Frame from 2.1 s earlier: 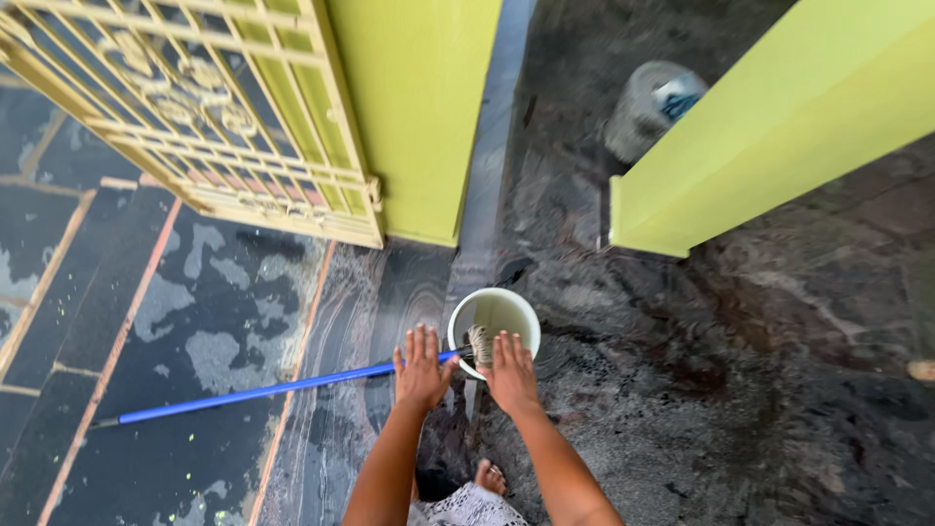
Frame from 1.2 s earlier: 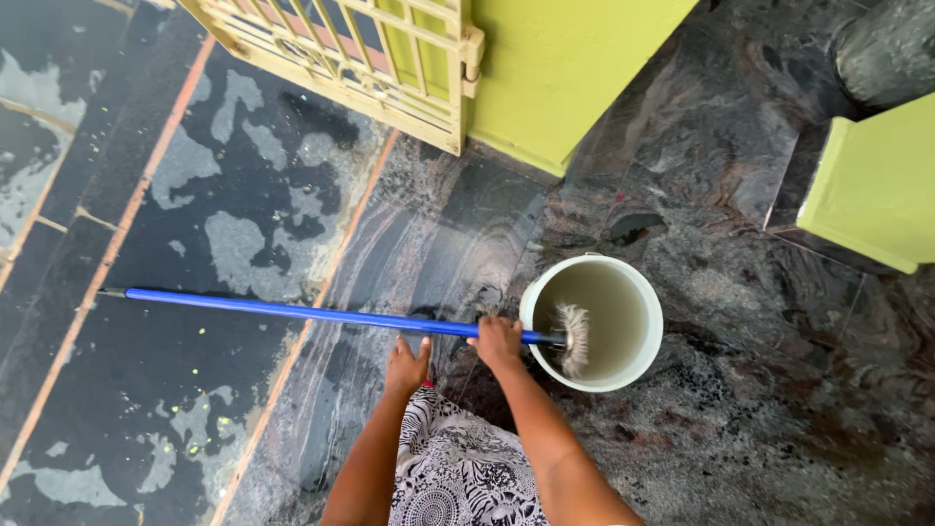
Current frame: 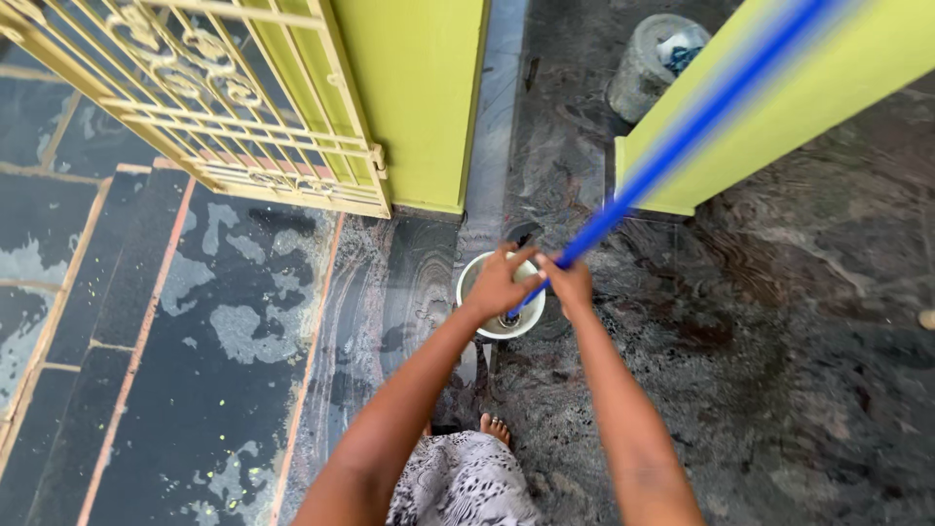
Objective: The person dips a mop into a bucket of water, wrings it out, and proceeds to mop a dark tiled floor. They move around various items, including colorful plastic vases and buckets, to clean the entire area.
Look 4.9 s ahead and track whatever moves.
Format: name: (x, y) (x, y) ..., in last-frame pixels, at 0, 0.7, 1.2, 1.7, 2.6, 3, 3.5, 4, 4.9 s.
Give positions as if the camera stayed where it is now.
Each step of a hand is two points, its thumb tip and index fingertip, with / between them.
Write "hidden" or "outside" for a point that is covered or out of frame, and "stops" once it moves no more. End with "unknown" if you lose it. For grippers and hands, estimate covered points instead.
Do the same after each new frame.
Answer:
blue-handled string mop: (581, 243) (674, 226) (674, 209) (636, 274) (785, 351) (735, 336) (700, 336) (666, 343) (672, 374)
left hand: (541, 281)/(533, 250) (649, 245)/(647, 200) (596, 268)/(580, 250) (558, 294)/(548, 292) (584, 258)/(602, 274) (651, 253)/(648, 274) (665, 259)/(655, 282) (624, 264)/(626, 285) (493, 250)/(511, 232)
right hand: (542, 257)/(550, 260) (734, 116)/(735, 142) (598, 225)/(606, 234) (563, 278)/(560, 284) unknown

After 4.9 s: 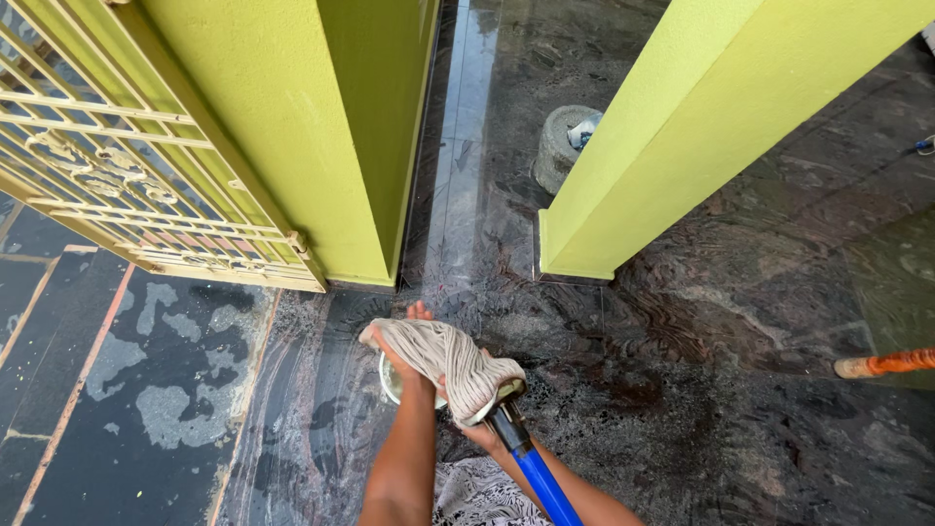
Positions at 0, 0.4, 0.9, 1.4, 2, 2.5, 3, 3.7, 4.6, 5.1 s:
blue-handled string mop: (523, 453) (495, 452) (484, 451) (521, 437) (509, 428) (492, 439) (484, 441) (485, 450) (489, 422) (512, 424)
left hand: (375, 335)/(400, 315) (430, 313)/(422, 307) (436, 296)/(424, 281) (369, 267)/(395, 272) (397, 284)/(392, 277) (435, 283)/(433, 283) (439, 290)/(429, 283) (430, 297)/(422, 286) (420, 304)/(391, 295) (479, 354)/(498, 373)
right hand: (483, 348)/(433, 356) (457, 341)/(454, 360) (452, 332)/(453, 336) (456, 362)/(444, 367) (455, 317)/(431, 330) (455, 310)/(456, 310) (450, 313)/(464, 309) (461, 325)/(454, 334) (470, 312)/(447, 331) (490, 326)/(484, 321)

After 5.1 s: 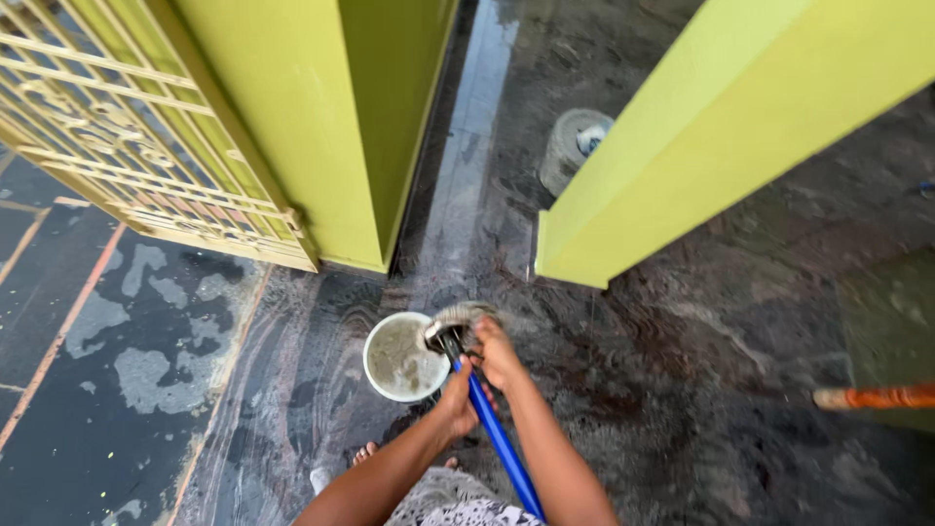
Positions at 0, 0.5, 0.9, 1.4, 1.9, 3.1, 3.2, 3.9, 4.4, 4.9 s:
blue-handled string mop: (489, 424) (474, 428) (473, 413) (503, 436) (521, 439) (556, 298) (558, 305) (651, 267) (695, 249) (865, 277)
left hand: (465, 351)/(481, 372) (437, 346)/(434, 362) (459, 360)/(467, 368) (516, 406)/(511, 415) (525, 420)/(522, 426) (560, 287)/(530, 277) (563, 295)/(536, 281) (623, 281)/(624, 236) (724, 251)/(705, 237) (889, 286)/(870, 269)
right hand: (479, 324)/(473, 318) (473, 457)/(474, 423) (460, 423)/(458, 405) (496, 453)/(500, 422) (520, 460)/(520, 430) (567, 332)/(566, 308) (571, 338)/(567, 313) (595, 279)/(596, 275) (585, 273)/(586, 257) (771, 277)/(761, 268)

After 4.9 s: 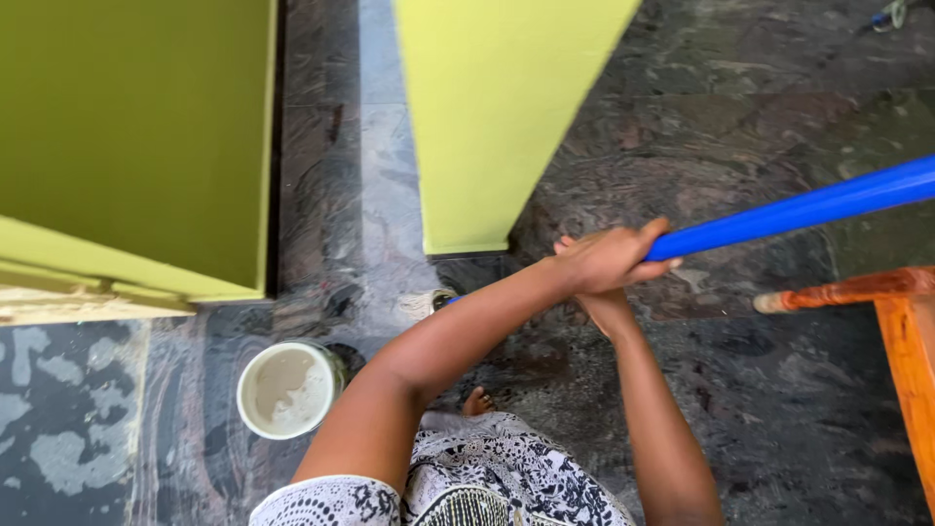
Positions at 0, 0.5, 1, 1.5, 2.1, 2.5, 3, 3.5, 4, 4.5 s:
blue-handled string mop: (660, 248) (825, 187) (927, 137) outside outside outside outside outside outside outside
left hand: (672, 265)/(659, 241) (870, 196)/(840, 165) outside outside outside outside outside outside outside outside
right hand: (568, 265)/(566, 249) (759, 192)/(760, 190) (866, 155)/(855, 162) outside/(879, 2) outside outside outside outside outside outside

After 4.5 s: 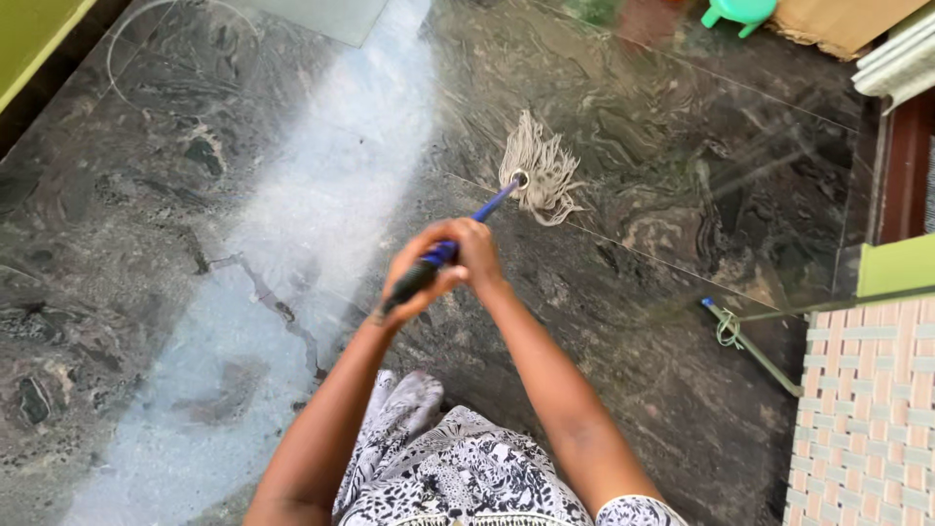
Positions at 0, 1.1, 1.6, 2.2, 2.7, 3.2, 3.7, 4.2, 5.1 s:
blue-handled string mop: (467, 229) (593, 44) outside outside outside outside outside outside outside
left hand: (462, 272)/(450, 233) (614, 86)/(616, 76) (617, 4)/outside outside outside outside outside outside outside
right hand: (444, 245)/(443, 231) (585, 86)/(581, 85) (595, 9)/(595, 4) outside outside outside outside outside outside

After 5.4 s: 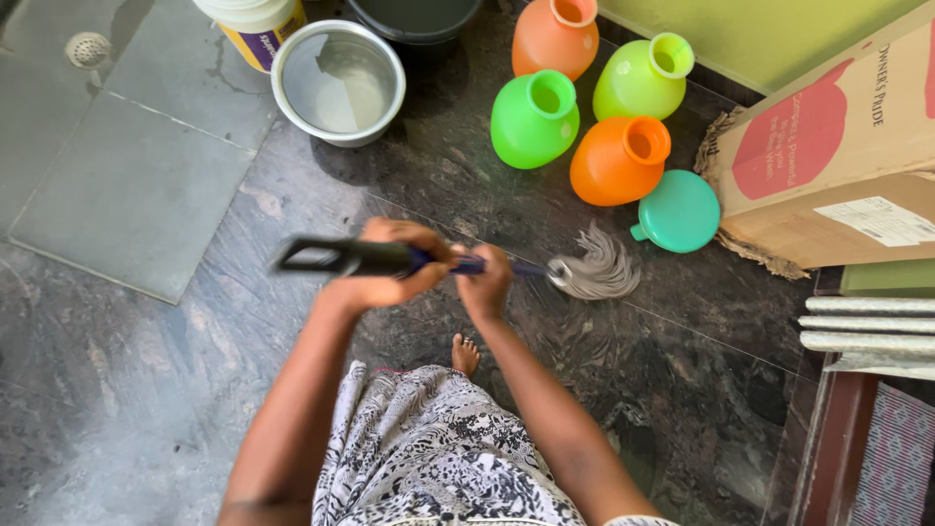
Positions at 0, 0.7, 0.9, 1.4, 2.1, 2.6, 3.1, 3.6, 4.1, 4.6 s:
blue-handled string mop: (470, 264) (223, 348) (252, 368) (579, 337) (645, 357) (476, 363) (470, 363) (536, 283) (597, 323) (665, 345)
left hand: (436, 274)/(443, 263) (166, 398)/(173, 393) (146, 424)/(175, 418) (572, 347)/(567, 336) (657, 399)/(659, 375) (494, 415)/(480, 405) (437, 417)/(443, 408) (528, 289)/(525, 286) (582, 363)/(575, 349) (677, 324)/(669, 323)
right hand: (457, 253)/(474, 262) (220, 342)/(236, 336) (259, 354)/(266, 349) (568, 336)/(578, 328) (617, 328)/(628, 338) (444, 341)/(460, 341) (462, 353)/(465, 348) (521, 283)/(532, 281) (573, 319)/(581, 313) (633, 339)/(643, 343)

